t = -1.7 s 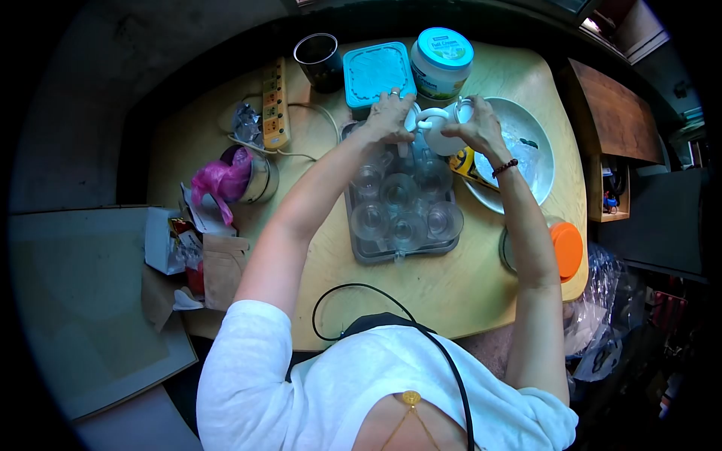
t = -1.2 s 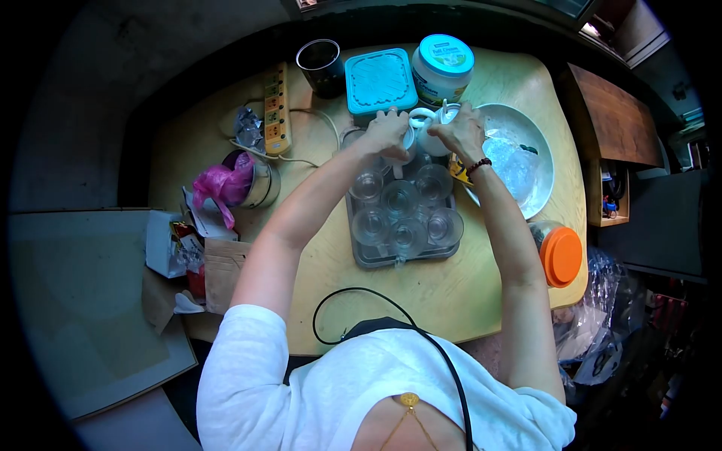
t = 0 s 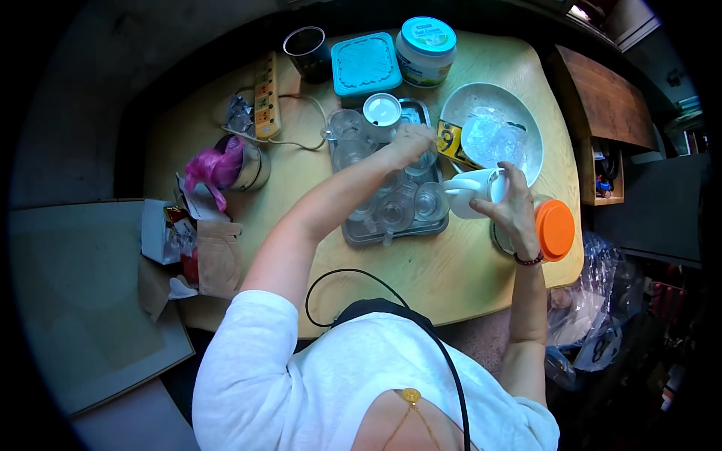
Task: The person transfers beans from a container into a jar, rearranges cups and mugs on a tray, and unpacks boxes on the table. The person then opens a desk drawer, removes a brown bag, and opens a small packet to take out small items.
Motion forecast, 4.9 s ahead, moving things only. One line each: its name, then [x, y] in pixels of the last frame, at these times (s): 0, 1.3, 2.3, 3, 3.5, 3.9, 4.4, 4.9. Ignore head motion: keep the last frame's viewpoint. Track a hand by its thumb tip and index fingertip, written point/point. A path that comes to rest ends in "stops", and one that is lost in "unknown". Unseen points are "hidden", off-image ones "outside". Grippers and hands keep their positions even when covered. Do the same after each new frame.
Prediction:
small white lidded mug with spoon: [474, 193] [445, 158] [399, 282] [384, 272] stops
tall white lidded mug: [381, 116] [381, 116] [381, 116] [381, 116] [376, 108] [471, 139] [472, 177] [458, 169]
clear glass cup: [420, 157] [406, 142] [406, 142] [406, 142] [406, 142] [412, 137] [391, 113] [385, 115]
left hand: [421, 147]/[429, 141] [389, 201]/[393, 191] [346, 248]/[345, 243] [350, 179]/[340, 169] [343, 152]/[332, 140] [421, 146]/[427, 116] [392, 118]/[405, 91] [354, 184]/[342, 171]
right hand: [479, 202]/[502, 163] [442, 170]/[455, 127] [399, 296]/[398, 257] [393, 167]/[398, 131] [379, 115]/[377, 80] [476, 157]/[492, 106] [477, 195]/[494, 149] [463, 185]/[480, 136]

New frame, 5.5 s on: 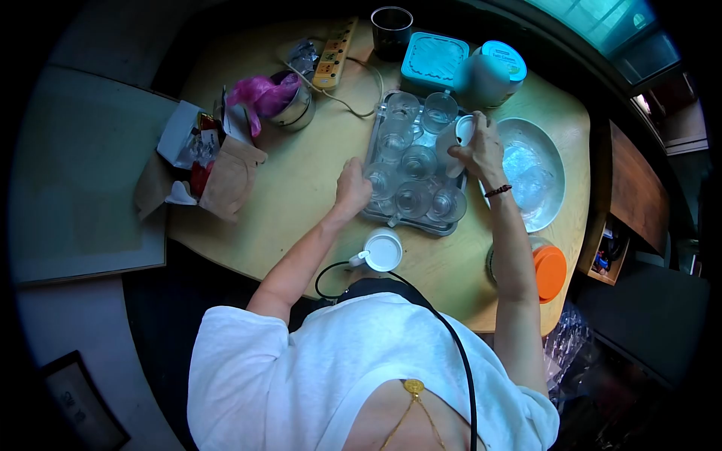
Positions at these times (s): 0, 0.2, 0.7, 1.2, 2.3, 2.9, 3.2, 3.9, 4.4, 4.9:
tall white lidded mug: [457, 139] [463, 141] [485, 184] [476, 183] [484, 171] [480, 166] [484, 159] [485, 146] [498, 172] [496, 176]
clear glass cup: [439, 112] [439, 112] [439, 112] [439, 112] [439, 112] [439, 112] [442, 109] [444, 103] [458, 114] [459, 114]
clear glass cup: [394, 138] [394, 138] [390, 140] [370, 136] [410, 128] stops
left hand: [360, 180]/[360, 170] [362, 174]/[358, 166] [379, 130]/[385, 121] [384, 126]/[391, 133] [394, 103]/[399, 97] [406, 89]/[406, 83] [438, 124]/[438, 118] [453, 117]/[447, 115] [441, 113]/[443, 114] [430, 155]/[437, 153]
right hand: [457, 149]/[476, 113] [463, 153]/[488, 116] [484, 198]/[515, 162] [477, 198]/[507, 163] [483, 186]/[510, 148] [481, 182]/[506, 145] [484, 175]/[509, 138] [484, 163]/[510, 128] [495, 189]/[527, 157] [493, 191]/[526, 160]

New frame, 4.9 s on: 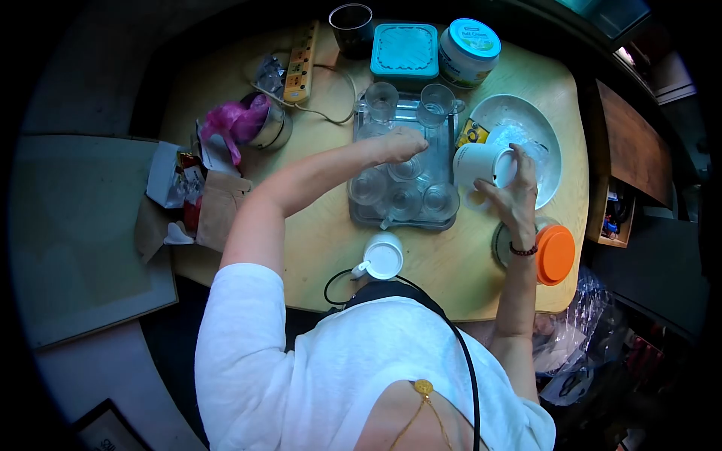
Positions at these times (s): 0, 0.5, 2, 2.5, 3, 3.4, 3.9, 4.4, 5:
tall white lidded mug: [484, 166] [483, 170] [493, 188] [507, 197] [501, 202] [485, 201] [482, 201] [461, 213] [463, 226]
clear glass cup: [404, 165] [429, 135] stops
clear glass cup: [440, 202] [440, 202] [440, 202] [438, 201] [437, 171] [432, 177] stops
clear glass cup: [367, 187] [367, 187] [367, 187] [367, 187] [367, 187] [369, 185] [369, 168] [380, 161] [377, 162]
left hand: [415, 151]/[421, 148] [435, 120]/[436, 117] [430, 218]/[432, 173] [441, 206]/[463, 194] [437, 191]/[445, 188] [361, 206]/[386, 171] [367, 173]/[389, 177] [367, 178]/[386, 161] [397, 222]/[414, 186]
right hand: [484, 182]/[515, 143] [485, 186]/[515, 146] [492, 204]/[524, 168] [505, 213]/[541, 182] [499, 216]/[532, 185] [484, 215]/[515, 181] [482, 217]/[513, 181] [462, 230]/[491, 189] [462, 241]/[492, 203]

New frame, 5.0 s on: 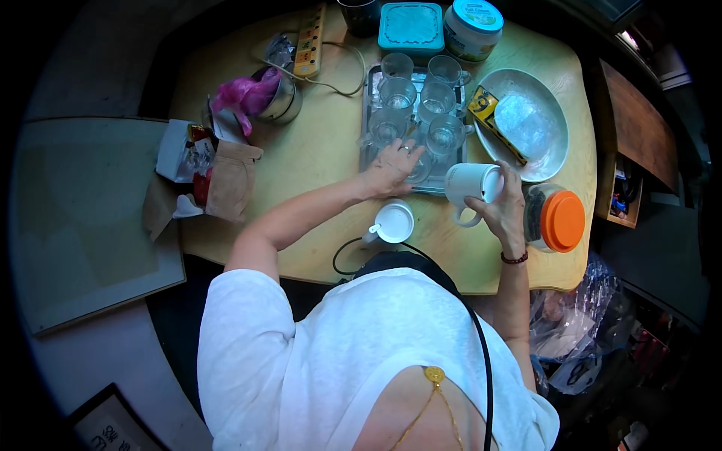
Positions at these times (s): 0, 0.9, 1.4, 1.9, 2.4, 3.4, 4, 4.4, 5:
small white lidded mug with spoon: [393, 222] [393, 222] [393, 222] [393, 222] [395, 223] [414, 189] [433, 166] [455, 163] [459, 158]
tall white lidded mug: [473, 185] [460, 188] [468, 197] [456, 189] [440, 174] [453, 168] [484, 169] [496, 179] [494, 195]
clear glass cup: [411, 162] [382, 164] stops
left hand: [407, 185]/[423, 149] [368, 177]/[379, 165] [420, 152]/[426, 149] [422, 147]/[427, 145] [400, 238]/[399, 202] [425, 207]/[406, 162] [439, 185]/[425, 148] [464, 180]/[448, 142] [469, 178]/[456, 140]
right hand: [472, 201]/[500, 162] [460, 205]/[482, 163] [468, 214]/[492, 173] [457, 208]/[475, 164] [448, 191]/[446, 145] [463, 188]/[468, 195] [489, 192]/[492, 199] [499, 201]/[502, 211] [497, 218]/[499, 230]

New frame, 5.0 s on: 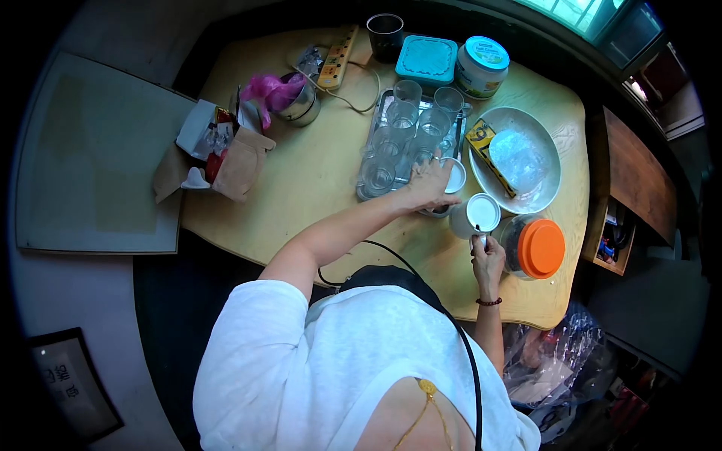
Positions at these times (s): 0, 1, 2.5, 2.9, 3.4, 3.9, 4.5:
small white lidded mug with spoon: [447, 177] [435, 182] stops
tall white lidded mug: [476, 215] [480, 200] [432, 239] [401, 206] [395, 187] [396, 177] [395, 178]
clear glass cup: [448, 103] [430, 97] stops
clear glass cup: [377, 177] [377, 177] [377, 177] [377, 176] [368, 168] stops
left hand: [453, 195]/[446, 160] [424, 117]/[428, 110] [441, 201]/[428, 152] [370, 176]/[358, 169] [355, 171]/[349, 168] [351, 175]/[346, 177] [352, 168]/[345, 164]
right hand: [476, 237]/[477, 250] [480, 224]/[480, 241] [438, 264]/[443, 270] [401, 230]/[409, 242] [395, 208]/[399, 220] [395, 201]/[404, 203] [440, 264]/[453, 256]

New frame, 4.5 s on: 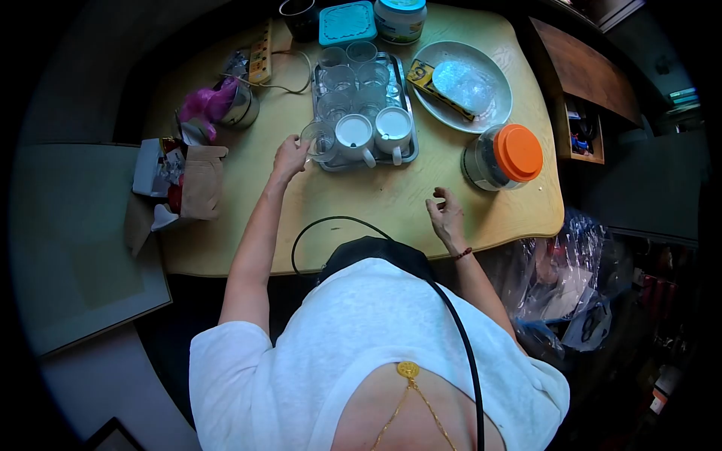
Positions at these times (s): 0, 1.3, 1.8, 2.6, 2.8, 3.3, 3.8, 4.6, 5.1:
clear jar with orange lid: [503, 157] [489, 67] [453, 4] [441, 13] stops
open brown cardboard box: [179, 189] [179, 189] [179, 189] [179, 189] [185, 193] [189, 221] [201, 232] [217, 240] [216, 232]
crumpled gold, red and silver foil wrappers: [171, 161] [171, 161] [171, 161] [171, 161] [171, 161] [171, 161] [196, 167] [218, 240] [225, 224]
left hand: [309, 142]/[300, 142] [290, 234]/[285, 233] [300, 259]/[297, 259] [173, 210]/[186, 216] [189, 203]/[192, 200] [203, 255]/[199, 252] [212, 269]/[212, 264] [211, 257]/[211, 251] [213, 256]/[208, 247]
right hand: [428, 201]/[437, 190] [507, 69]/[523, 30] outside [467, 31]/[477, 28] [459, 103]/[459, 100] [279, 208]/[281, 198] [184, 173]/[181, 139] [206, 252]/[206, 254] [174, 189]/[173, 169]

